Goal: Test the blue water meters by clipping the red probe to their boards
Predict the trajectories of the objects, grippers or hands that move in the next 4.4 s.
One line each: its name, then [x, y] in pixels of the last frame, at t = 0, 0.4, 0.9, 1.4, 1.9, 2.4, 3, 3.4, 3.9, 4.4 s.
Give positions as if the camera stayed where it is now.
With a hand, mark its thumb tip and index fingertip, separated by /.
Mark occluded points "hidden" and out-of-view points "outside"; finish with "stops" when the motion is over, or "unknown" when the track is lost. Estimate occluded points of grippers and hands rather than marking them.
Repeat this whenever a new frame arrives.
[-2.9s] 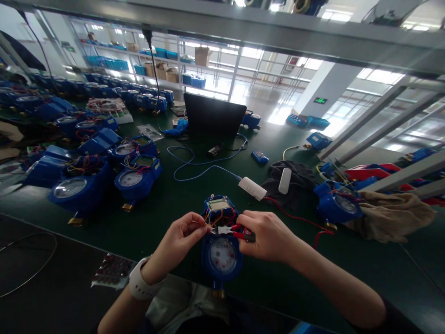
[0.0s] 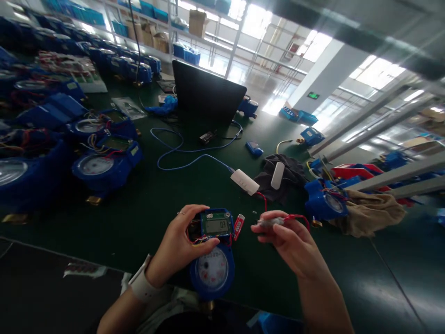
clip probe with red cable: [268, 225] [245, 219] [242, 221] stops
right hand: [270, 221]/[262, 218] [238, 222]/[240, 218] [235, 226]/[237, 222] [234, 226]/[237, 222] stops

